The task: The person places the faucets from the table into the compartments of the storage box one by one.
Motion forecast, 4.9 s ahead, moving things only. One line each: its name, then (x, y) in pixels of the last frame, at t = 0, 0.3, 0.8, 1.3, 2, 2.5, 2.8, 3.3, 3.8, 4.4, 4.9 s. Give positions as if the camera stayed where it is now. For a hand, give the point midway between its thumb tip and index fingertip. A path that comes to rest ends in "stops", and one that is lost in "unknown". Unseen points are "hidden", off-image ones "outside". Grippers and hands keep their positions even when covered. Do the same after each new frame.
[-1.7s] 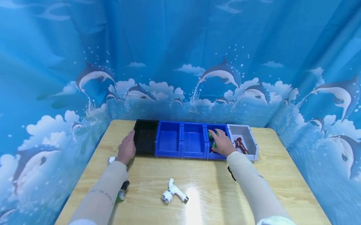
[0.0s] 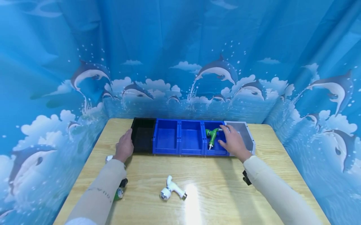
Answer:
right hand: (219, 133) (226, 133) (239, 131) (250, 134) (252, 138) (251, 142) (252, 143) (253, 139) stops

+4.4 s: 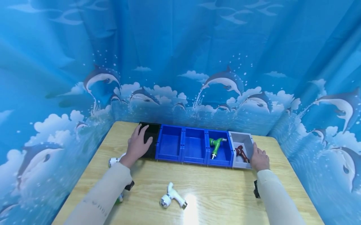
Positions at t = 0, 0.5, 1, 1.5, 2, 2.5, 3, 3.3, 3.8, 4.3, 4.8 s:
left hand: (149, 131) (163, 140) (175, 162) (180, 183) (177, 194) (176, 196) (177, 198) (179, 198) (182, 198) stops

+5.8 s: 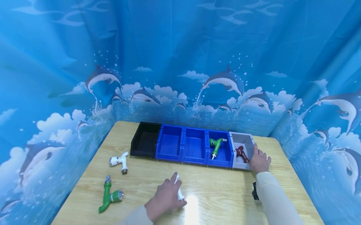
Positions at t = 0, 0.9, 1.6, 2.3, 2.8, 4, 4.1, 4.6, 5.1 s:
white faucet: (179, 188) (188, 160) (193, 147) (198, 145) (200, 146) (199, 147) (198, 146) (195, 146) (195, 146)
left hand: (183, 194) (193, 166) (197, 153) (201, 151) (203, 152) (202, 154) stops

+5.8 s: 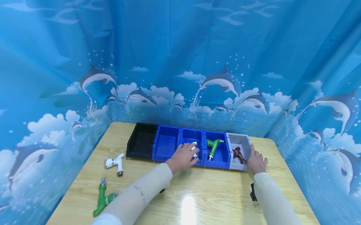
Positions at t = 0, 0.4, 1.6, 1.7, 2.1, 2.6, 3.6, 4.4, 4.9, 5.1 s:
left hand: (198, 155) (190, 153) (164, 158) (161, 160) (144, 167) (126, 178) (119, 192) (117, 198) stops

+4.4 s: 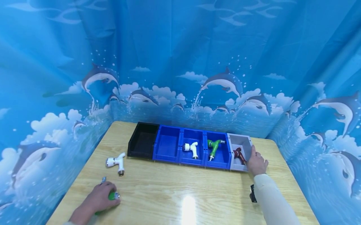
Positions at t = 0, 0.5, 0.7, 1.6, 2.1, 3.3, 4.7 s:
green faucet: (109, 197) (109, 196) (110, 196) (116, 183) (124, 174) (153, 157) (170, 145)
left hand: (118, 197) (118, 197) (119, 197) (125, 185) (134, 177) (159, 160) (174, 147)

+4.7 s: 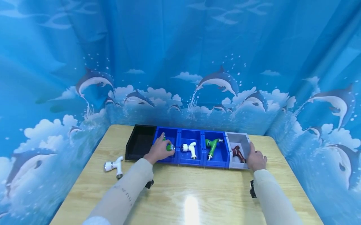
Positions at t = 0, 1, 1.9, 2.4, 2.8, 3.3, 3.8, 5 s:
left hand: (172, 148) (171, 148) (170, 149) (171, 149) (171, 148) (172, 148) (163, 152) (124, 160)

